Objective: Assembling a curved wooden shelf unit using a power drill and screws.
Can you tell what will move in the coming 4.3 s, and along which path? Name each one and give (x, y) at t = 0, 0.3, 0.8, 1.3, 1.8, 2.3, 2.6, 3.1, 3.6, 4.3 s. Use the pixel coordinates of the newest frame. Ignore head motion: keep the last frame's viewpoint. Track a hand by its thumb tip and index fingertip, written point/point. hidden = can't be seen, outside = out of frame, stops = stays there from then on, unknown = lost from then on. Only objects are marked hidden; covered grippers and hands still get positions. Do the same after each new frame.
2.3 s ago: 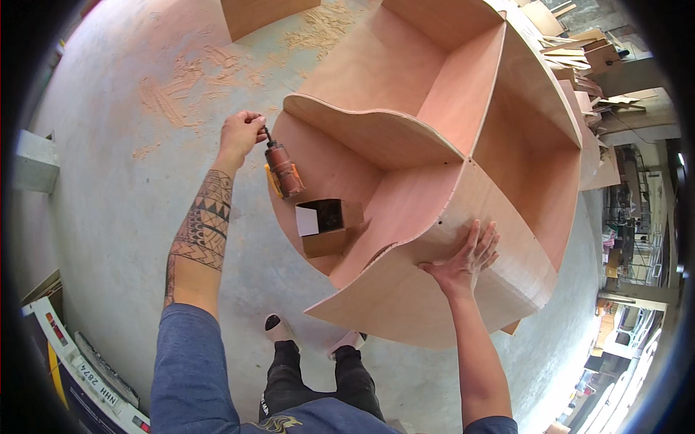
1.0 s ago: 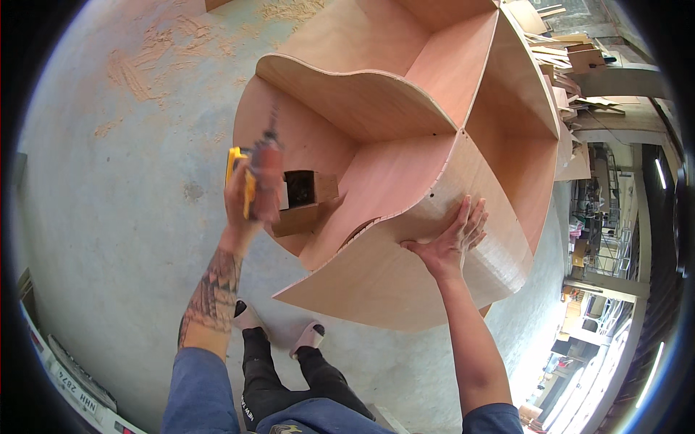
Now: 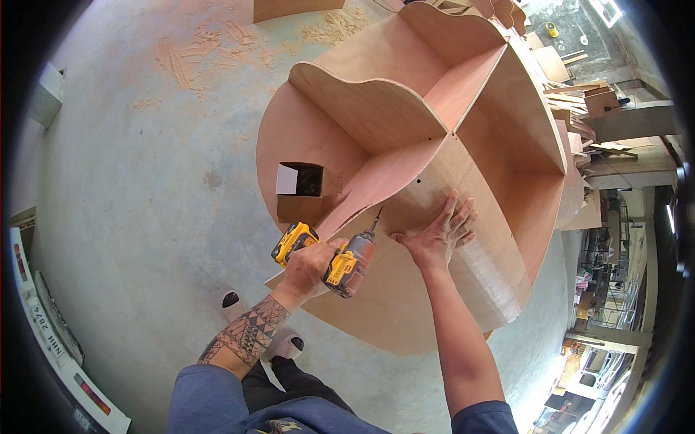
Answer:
yellow and red cordless drill: (339, 264) (340, 263) (339, 261) (345, 258) (347, 253) (350, 250) (349, 249) (348, 249) (349, 247) (227, 335)
left hand: (342, 266)/(345, 242) (344, 264)/(345, 247) (342, 268)/(341, 245) (346, 262)/(345, 243) (349, 261)/(346, 239) (352, 259)/(350, 238) (352, 260)/(349, 237) (349, 259)/(347, 236) (349, 263)/(347, 236) (227, 325)/(219, 319)

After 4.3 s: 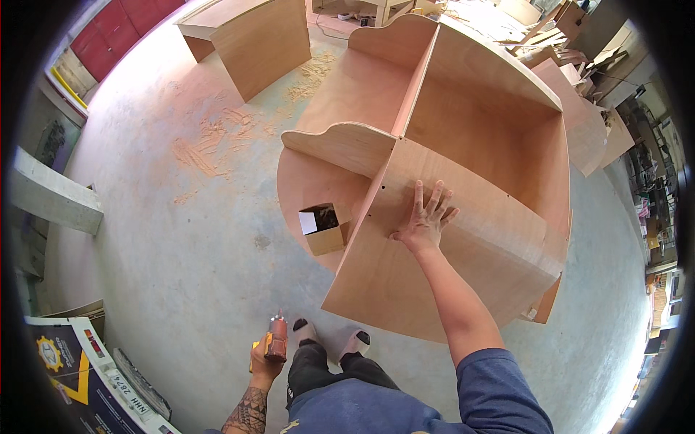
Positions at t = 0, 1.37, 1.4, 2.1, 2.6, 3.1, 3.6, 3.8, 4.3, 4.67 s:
yellow and red cordless drill: (275, 340) (284, 170) (286, 170) (291, 168) (291, 168) (291, 168) (291, 168) (291, 168) (275, 184) (405, 127)
small black screw: hidden hidden hidden hidden hidden hidden (298, 154) (286, 154) (276, 145) (415, 53)
left hand: (285, 343)/(277, 339) (300, 195)/(297, 185) (300, 196)/(296, 187) (332, 232)/(332, 230) (329, 218)/(331, 215) (296, 147)/(295, 147) (299, 152)/(297, 152) (296, 154)/(292, 156) (281, 187)/(277, 187) (362, 126)/(361, 114)

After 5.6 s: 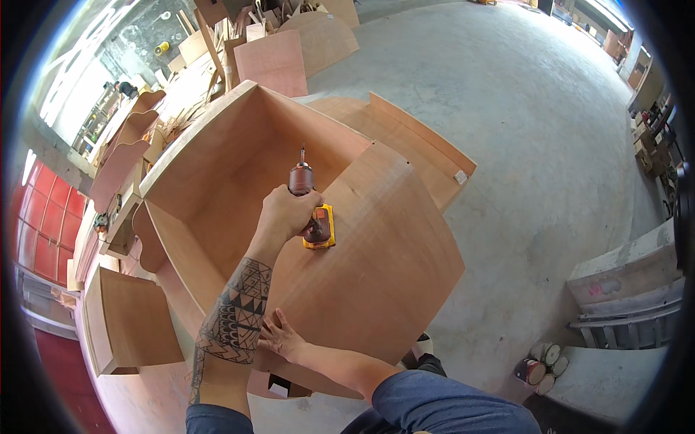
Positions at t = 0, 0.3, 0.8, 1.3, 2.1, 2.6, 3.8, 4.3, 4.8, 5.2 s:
yellow and red cordless drill: (308, 204) (315, 199) (291, 206) (304, 207) stops
small black screw: (303, 149) (303, 144) (274, 151) (285, 146) stops
left hand: (317, 196)/(306, 205) (317, 191)/(305, 202) (306, 181)/(284, 191) (392, 244)/(379, 211) (356, 264)/(332, 224) (384, 248)/(353, 207) unknown
right hand: (275, 345)/(251, 335) (278, 348)/(257, 338) (272, 353)/(252, 345) (265, 356)/(252, 330) (404, 247)/(418, 231) (411, 224)/(418, 210) (436, 251)/(440, 251) stops

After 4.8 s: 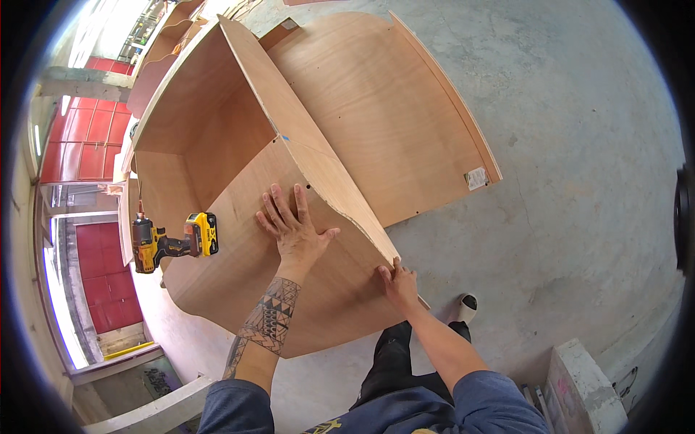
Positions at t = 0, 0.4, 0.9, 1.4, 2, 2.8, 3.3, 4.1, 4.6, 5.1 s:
yellow and red cordless drill: (170, 243) (170, 243) (170, 243) (170, 243) (172, 237) (351, 320) (366, 283) (356, 276) stops
small black screw: (140, 188) (140, 188) (140, 188) (140, 188) (154, 177) (276, 259) (347, 229) (341, 224) stops
right hand: (380, 267)/(398, 258) (379, 267)/(397, 258) (381, 266)/(397, 254) (387, 253)/(408, 236) (186, 251)/(182, 211) (344, 314)/(336, 279) (351, 295)/(356, 275) (343, 285)/(348, 274) (345, 282)/(350, 272) (344, 283)/(350, 267)

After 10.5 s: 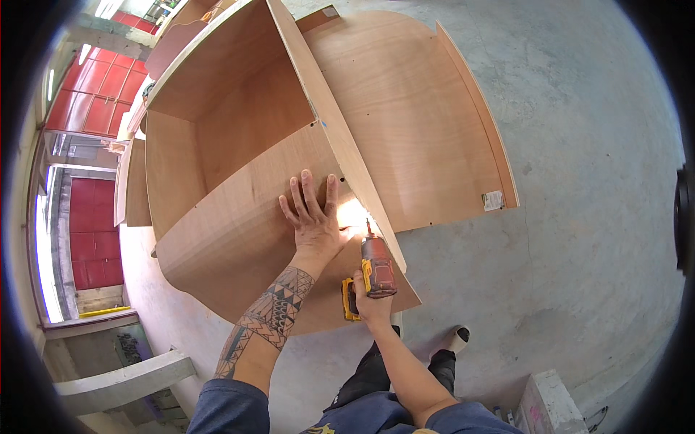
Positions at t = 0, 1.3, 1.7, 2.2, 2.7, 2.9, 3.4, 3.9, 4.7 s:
yellow and red cordless drill: (375, 270) (376, 265) (376, 263) (406, 288) (455, 177) (442, 173) (448, 174) stops
right hand: (356, 272)/(365, 269) (358, 269)/(369, 264) (358, 271)/(369, 263) (393, 290)/(402, 279) (445, 184)/(454, 174) (435, 179)/(444, 168) (432, 245)/(446, 237) (403, 287)/(406, 291) (404, 286)/(410, 294)

